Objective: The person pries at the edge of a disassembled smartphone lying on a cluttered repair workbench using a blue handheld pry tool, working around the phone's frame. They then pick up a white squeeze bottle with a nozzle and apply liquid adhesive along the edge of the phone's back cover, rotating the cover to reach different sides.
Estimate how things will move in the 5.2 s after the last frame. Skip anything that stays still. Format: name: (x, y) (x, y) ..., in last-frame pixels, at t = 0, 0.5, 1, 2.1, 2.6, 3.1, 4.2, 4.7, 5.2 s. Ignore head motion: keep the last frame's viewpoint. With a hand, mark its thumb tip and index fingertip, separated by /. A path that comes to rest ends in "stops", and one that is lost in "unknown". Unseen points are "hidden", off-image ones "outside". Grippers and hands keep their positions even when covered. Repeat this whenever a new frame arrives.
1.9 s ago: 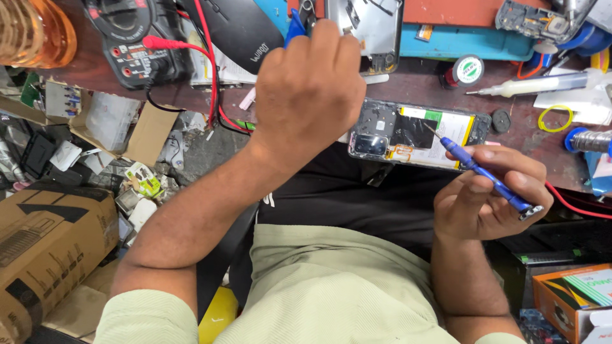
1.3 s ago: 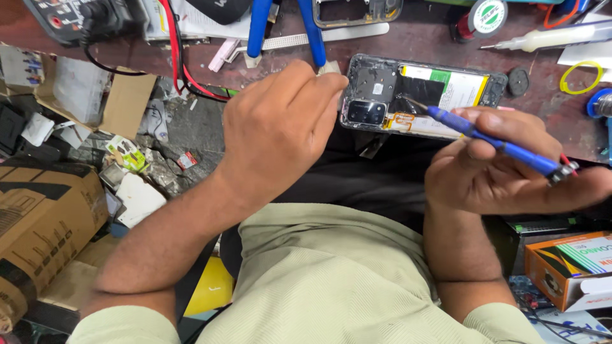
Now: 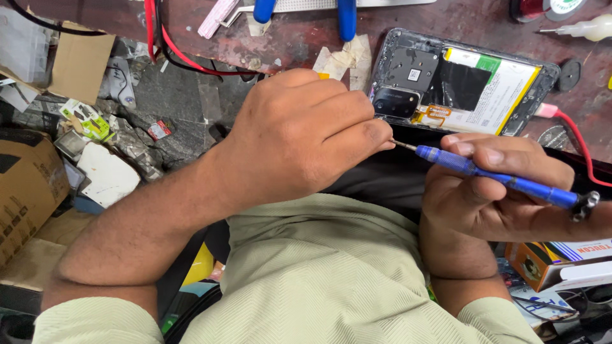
blue precision screwdriver: (497, 178) (498, 182) (477, 157) (408, 160) (398, 140) (395, 143) hidden outside outside
smartphone with exposed battery: (463, 88) (463, 88) (463, 88) (457, 78) (458, 73) (440, 75) (442, 92) (431, 109) (431, 112)
left hand: (385, 150)/(373, 131) (378, 151)/(365, 137) (359, 130)/(363, 115) (347, 119)/(349, 107) (350, 120)/(358, 93) (360, 127)/(363, 93) (350, 129)/(367, 109) (363, 153)/(363, 126) (365, 156)/(366, 132)
right hand: (490, 189)/outside (490, 194)/outside (458, 147)/(549, 170) (403, 144)/(440, 155) (404, 146)/(446, 151) (389, 166)/(436, 159) (399, 163)/(402, 169) outside outside

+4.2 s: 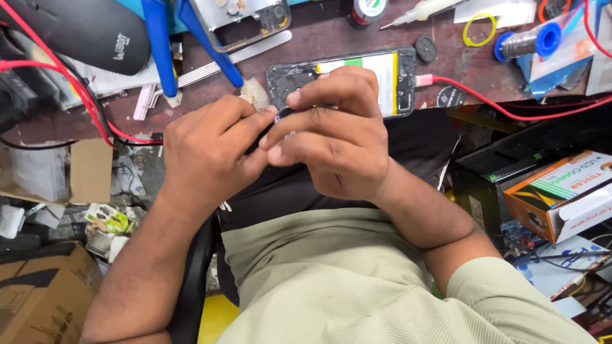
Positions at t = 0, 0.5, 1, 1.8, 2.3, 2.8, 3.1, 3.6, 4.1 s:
blue precision screwdriver: hidden (554, 86) (606, 72) outside hidden hidden hidden hidden hidden
smartphone with exposed battery: (342, 82) (352, 106) (354, 117) (357, 149) (346, 116) (362, 113) (360, 116) (362, 121) (370, 119)
left hand: (270, 135)/(272, 115) (292, 151)/(275, 129) (297, 153)/(282, 133) (320, 167)/(306, 147) (305, 132)/(291, 107) (285, 122)/(285, 99) (289, 130)/(284, 105) (305, 134)/(302, 119) (320, 128)/(324, 117)
right hand: (280, 141)/(274, 143) (518, 64)/outside outside (389, 143)/(378, 148) (396, 122)/(371, 117) (393, 119)/(429, 107) (383, 127)/(429, 107) (403, 141)/(435, 112) (389, 138)/(418, 105)

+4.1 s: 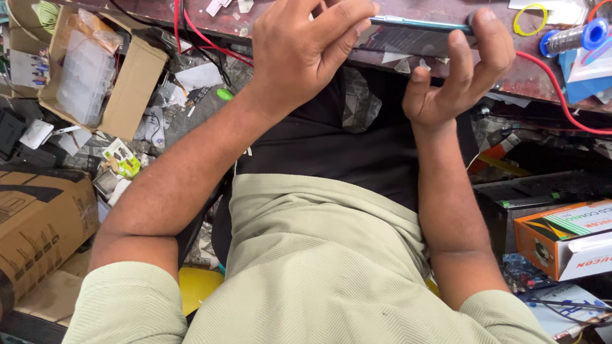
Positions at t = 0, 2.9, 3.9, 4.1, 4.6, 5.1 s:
smartphone with exposed battery: (409, 35) (424, 71) (414, 82) (414, 87) (376, 87) (383, 68)
left hand: (361, 23)/(369, 6) (330, 62)/(326, 75) (335, 50)/(339, 51) (337, 51)/(343, 48) (311, 46)/(320, 40) (310, 44)/(317, 34)
right hand: (422, 71)/(460, 30) (415, 96)/(488, 57) (476, 137)/(540, 56) (481, 144)/(541, 62) (452, 133)/(474, 62) (459, 113)/(463, 84)

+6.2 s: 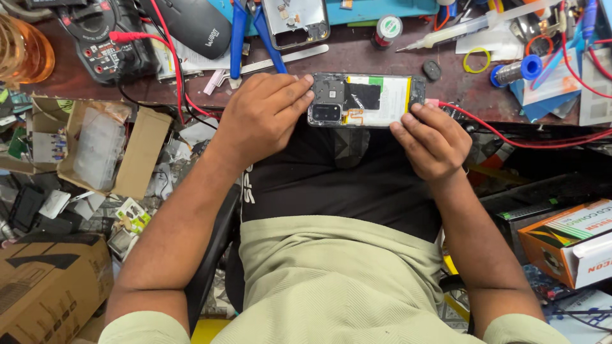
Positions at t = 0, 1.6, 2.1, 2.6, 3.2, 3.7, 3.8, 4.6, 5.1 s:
smartphone with exposed battery: (365, 100) (376, 87) stops
white squeeze bottle: hidden outside (319, 152) (256, 205) (291, 217) (302, 235) (310, 241) (314, 207) (318, 195)
red bottle cap: hidden outside (298, 126) hidden hidden hidden hidden (267, 195) (282, 191)
left hand: (300, 110)/(309, 94) (311, 118)/(299, 77) (289, 153)/(278, 121) (225, 186)/(232, 199) (258, 191)/(244, 209) (277, 207)/(260, 216) (282, 210)/(261, 214) (278, 225)/(276, 183) (294, 217)/(285, 179)
right hand: (401, 124)/(393, 122) (362, 16)/outside (334, 152)/(324, 100) (237, 218)/(249, 222) (269, 239)/(282, 212) (309, 209)/(280, 209) (311, 200)/(263, 206) (301, 241)/(333, 189) (281, 219)/(330, 190)

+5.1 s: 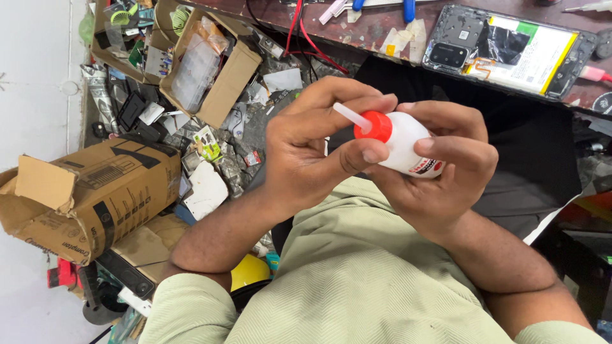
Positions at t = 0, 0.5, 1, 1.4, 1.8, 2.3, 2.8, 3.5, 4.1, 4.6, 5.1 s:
white squeeze bottle: (409, 145) (402, 143) (408, 165) (416, 172) (438, 162) (449, 160) (429, 134) (405, 135) (399, 129) (405, 134) (406, 134)
red bottle cap: (373, 128) (316, 96) (368, 123) (363, 119) (386, 108) (407, 99) (332, 77) (358, 110) (365, 119) (373, 118) (381, 111)
left hand: (381, 156)/(380, 116) (303, 115)/(326, 82) (393, 137)/(394, 131) (407, 150)/(418, 149) (428, 142)/(450, 137) (443, 133)/(467, 131) (344, 74)/(346, 49) (376, 135)/(378, 95) (376, 137)/(362, 112) (385, 145)/(367, 49) (384, 128)/(352, 49)
right hand: (357, 162)/(428, 139) (358, 165)/(430, 135) (458, 143)/(396, 135) (447, 145)/(397, 155) (467, 137)/(415, 155) (480, 131)/(428, 136) (432, 140)/(425, 91) (380, 148)/(399, 99) (370, 128)/(407, 132) (381, 154)/(420, 116) (398, 147)/(402, 109)

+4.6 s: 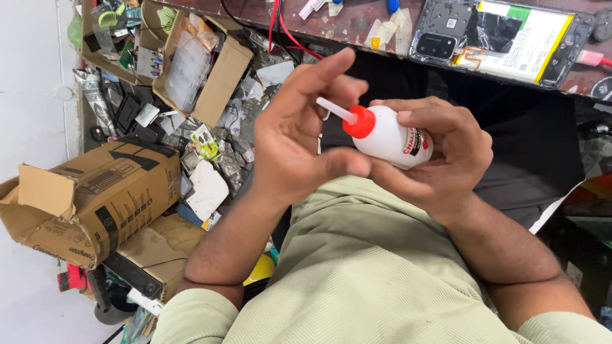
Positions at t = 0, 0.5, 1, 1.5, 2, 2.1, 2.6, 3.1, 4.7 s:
white squeeze bottle: (392, 137) (392, 137) (387, 148) (366, 145) (387, 92) (380, 100) (468, 91) (550, 84) (427, 120)
red bottle cap: (359, 121) (364, 115) (367, 124) (335, 117) (346, 113) (342, 118) (444, 112) (582, 117) (431, 129)
left hand: (369, 153)/(346, 51) (368, 133)/(331, 51) (369, 140)/(340, 77) (336, 129)/(320, 95) (327, 118)/(338, 96) (322, 121)/(335, 98) (379, 148)/(360, 141) (374, 170)/(378, 139) outside
right hand: (369, 157)/(407, 118) (385, 151)/(388, 109) (372, 168)/(375, 117) (392, 136)/(346, 123) (418, 89)/(383, 58) (413, 90)/(379, 61) (515, 79)/(483, 48) outside/(526, 55) (427, 63)/(399, 79)

